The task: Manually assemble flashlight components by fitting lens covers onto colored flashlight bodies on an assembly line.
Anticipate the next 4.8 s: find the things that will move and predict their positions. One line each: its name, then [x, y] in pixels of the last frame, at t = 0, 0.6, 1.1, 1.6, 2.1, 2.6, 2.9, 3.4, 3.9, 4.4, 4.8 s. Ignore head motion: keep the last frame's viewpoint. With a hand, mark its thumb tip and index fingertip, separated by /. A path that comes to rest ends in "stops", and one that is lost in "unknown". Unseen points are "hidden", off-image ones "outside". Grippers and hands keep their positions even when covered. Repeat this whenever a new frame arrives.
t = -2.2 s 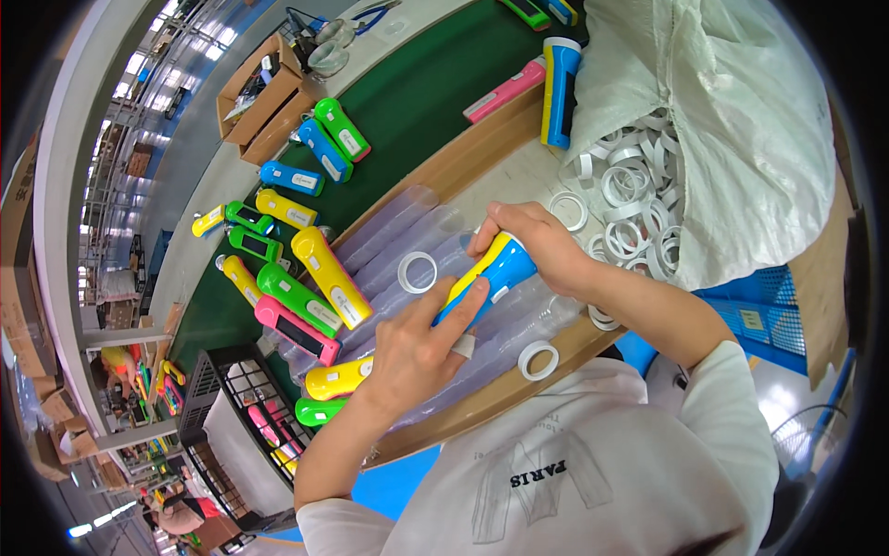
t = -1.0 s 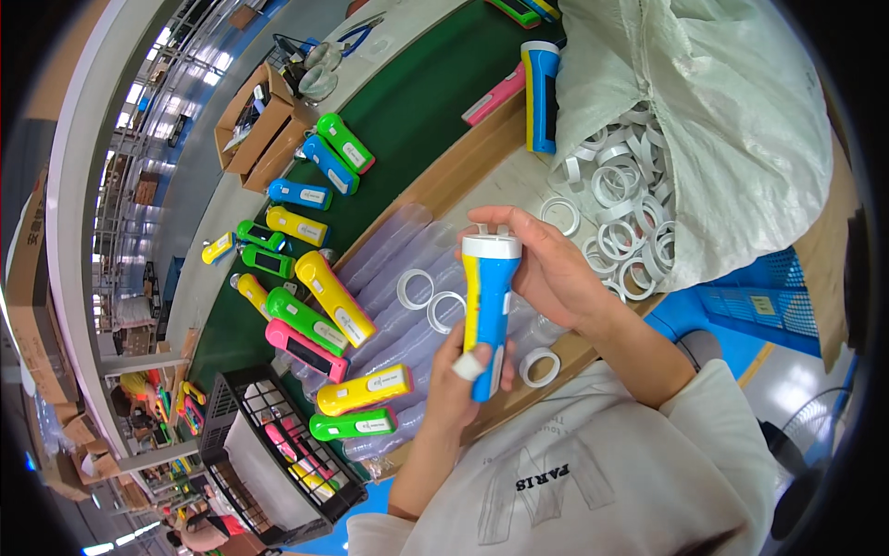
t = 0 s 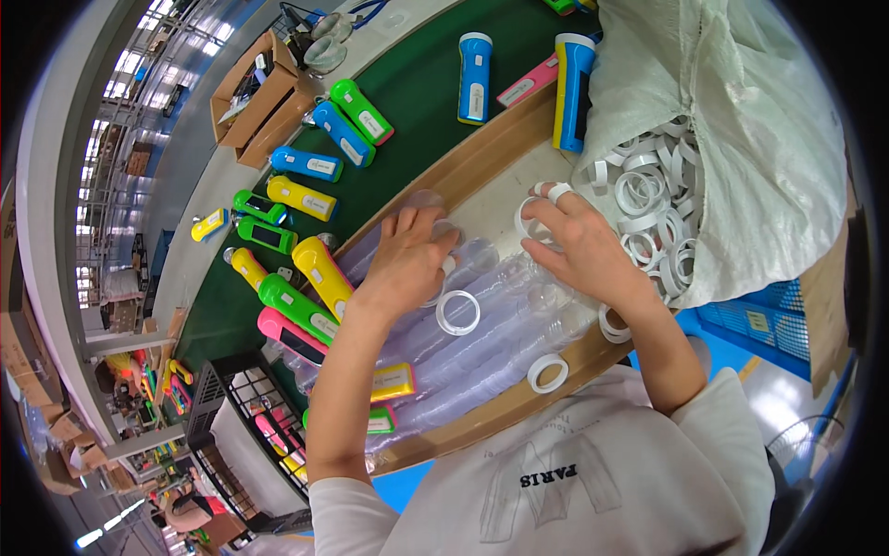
green and pink flashlight: [361, 113] [359, 94] [342, 123] [417, 317] [430, 348] [496, 429] [482, 385] [480, 350] [477, 335] [485, 326] [512, 339]
white plastic ring: [536, 218] [493, 209] [504, 205] [494, 229] [499, 280] [575, 389] [559, 334] [544, 314] [532, 300] [533, 276] [527, 261]
left hand: [441, 256]/[454, 238] [409, 117]/[394, 100] [343, 165]/[344, 151] [399, 396]/[410, 377] [387, 411]/[400, 349] [455, 431]/[460, 391] [457, 405]/[461, 367] [437, 379]/[464, 354] [431, 371]/[455, 344] [465, 366]/[461, 332] [476, 365]/[506, 339]
right hand: [535, 245]/[537, 216] [498, 245]/[489, 173] [508, 237]/[495, 171] [495, 266]/[487, 177] [506, 305]/[480, 248] [567, 402]/[509, 363] [544, 340]/[504, 300] [512, 289]/[493, 293] [504, 254]/[475, 265] [523, 209]/[477, 244] [535, 241]/[498, 228]

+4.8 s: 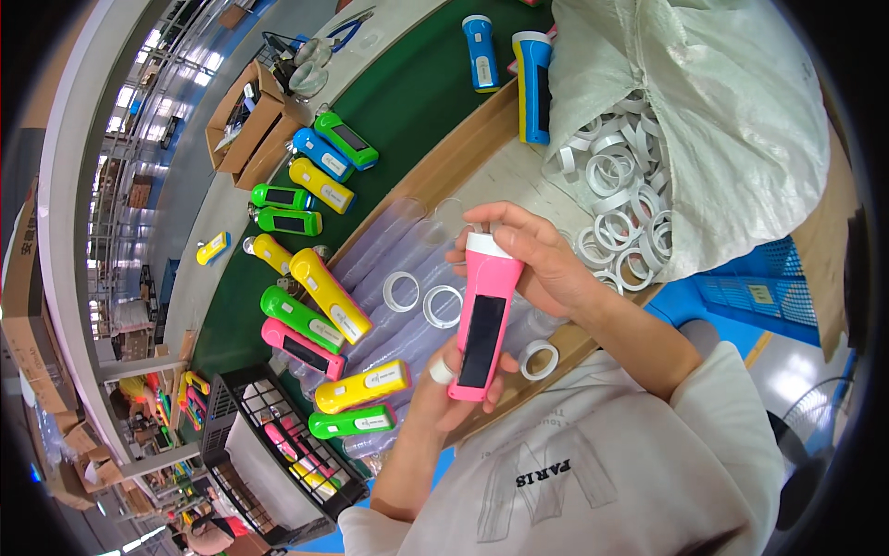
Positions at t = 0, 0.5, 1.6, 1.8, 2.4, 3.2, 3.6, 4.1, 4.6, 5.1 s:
green and pink flashlight: [483, 320] [476, 284] [464, 55] stops
green and blue flashlight: [346, 140] [346, 140] [346, 140] [346, 140] [346, 140] [340, 136] [383, 224] [395, 273] [415, 280] [438, 284]
white plastic ring: [490, 245] [480, 198] [429, 38] stops
white plastic ring: hidden hidden hidden hidden [500, 195] [506, 189] [501, 199] [495, 213] stops
clear round lens: hidden hidden hidden hidden [474, 178] [506, 189] [501, 199] [495, 213] stops
left hand: [459, 352]/[490, 328] [454, 343]/[503, 309] [457, 221]/[451, 205] [450, 219]/[448, 209] [455, 177]/[458, 163] [340, 168]/[339, 146] [350, 313]/[349, 259] [368, 372]/[362, 317] [386, 384]/[379, 331] [412, 377]/[412, 326]
right hand: [498, 225]/[466, 219] [519, 188]/[478, 197] [571, 163]/[574, 136] [579, 162]/[578, 138] [507, 160]/[486, 175] [519, 153]/[494, 176] [514, 160]/[480, 182] [505, 173]/[478, 200] stops

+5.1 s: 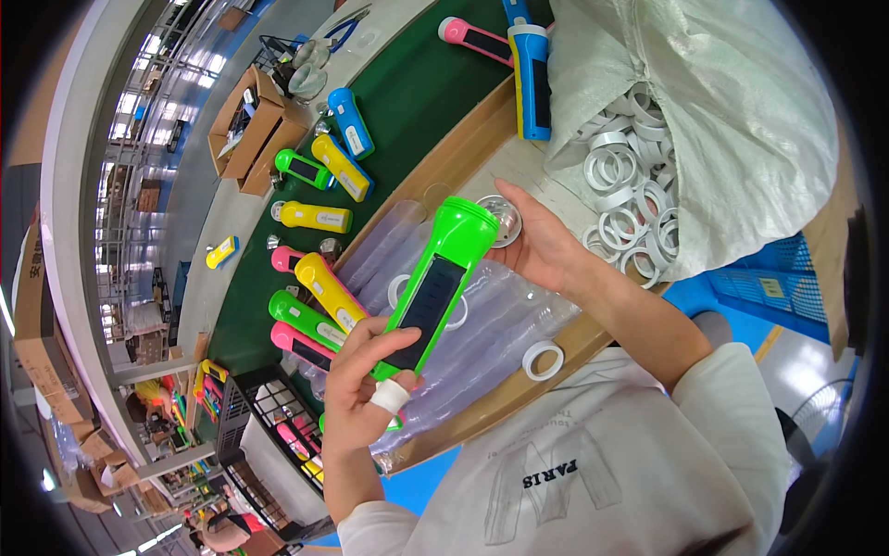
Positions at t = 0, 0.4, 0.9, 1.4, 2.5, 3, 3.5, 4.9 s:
green and blue flashlight: [436, 292] [447, 290] [461, 280] [457, 289] [523, 337] [456, 244] [471, 73] [527, 133]
blue and yellow flashlight with black panel: [531, 83] [531, 83] [531, 83] [531, 83] [531, 83] [531, 83] [528, 77] [441, 56]
blue flashlight with white label: [350, 122] [350, 122] [350, 122] [350, 122] [350, 122] [350, 122] [350, 122] [372, 68]
yellow and blue flashlight: [340, 167] [340, 167] [340, 167] [340, 167] [340, 167] [340, 167] [340, 167] [356, 112]
white plastic ring: [497, 221] [492, 219] [494, 228] [495, 237] [529, 267] [459, 168] [459, 40] [525, 64]
left hand: [414, 383]/[412, 334] [428, 372]/[444, 327] [436, 328]/[443, 282] [447, 337]/[441, 285] [532, 390]/[538, 343] [436, 270]/[474, 265] [427, 90]/[430, 79] [408, 105]/[391, 68]
right hand: [502, 180]/[472, 204] [496, 186]/[461, 207] [492, 205]/[465, 211] [479, 196]/[459, 239] [551, 255]/[535, 256] [527, 134]/[540, 101] [515, 150]/[522, 131] [498, 87]/[524, 35]

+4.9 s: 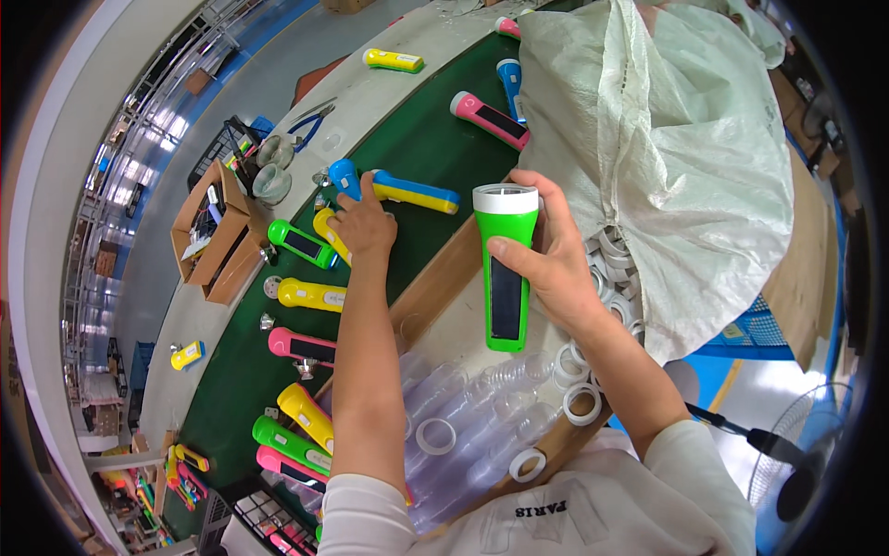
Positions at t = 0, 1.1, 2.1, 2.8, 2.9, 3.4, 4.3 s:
green and blue flashlight: [506, 268] [497, 463] [525, 470] [372, 265] [364, 253] [364, 253] [360, 210]
blue flashlight with white label: [344, 181] [224, 385] stops
yellow and blue flashlight: [331, 232] [258, 391] stops
white plastic ring: [506, 197] [485, 403] [527, 410] [364, 230] [351, 214] [351, 214] [357, 185]
white plastic ring: hidden hidden hidden hidden hidden [535, 307] [450, 321]
clear round lens: hidden [416, 339] [416, 339] [410, 335] [410, 335] [406, 332] [451, 321]
left hand: [379, 219]/[362, 180] [523, 499]/[499, 450] [542, 513]/[549, 456] [412, 327]/[386, 296] [410, 321]/[395, 292] [393, 342]/[393, 330] [372, 250]/[360, 228]
right hand: [490, 244]/[513, 178] [489, 431]/[473, 406] [555, 405]/[527, 390] [562, 305]/[567, 287] [565, 302]/[568, 288] [545, 328]/[547, 320] [456, 350]/[443, 293]

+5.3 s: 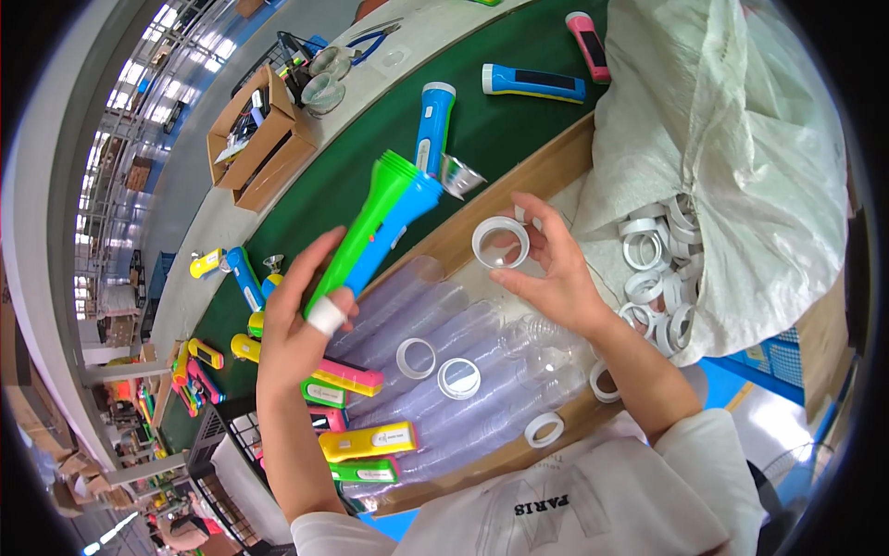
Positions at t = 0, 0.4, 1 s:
green and blue flashlight: [372, 236] [388, 345] [396, 387]
white plastic ring: [500, 243] [490, 276] [480, 318]
clear round lens: [500, 243] [503, 302] [479, 368]
left hand: [349, 290]/[335, 233] [333, 353]/[373, 329] [374, 442]/[390, 404]
right hand: [494, 275]/[513, 199] [490, 310]/[497, 231] [490, 357]/[466, 276]

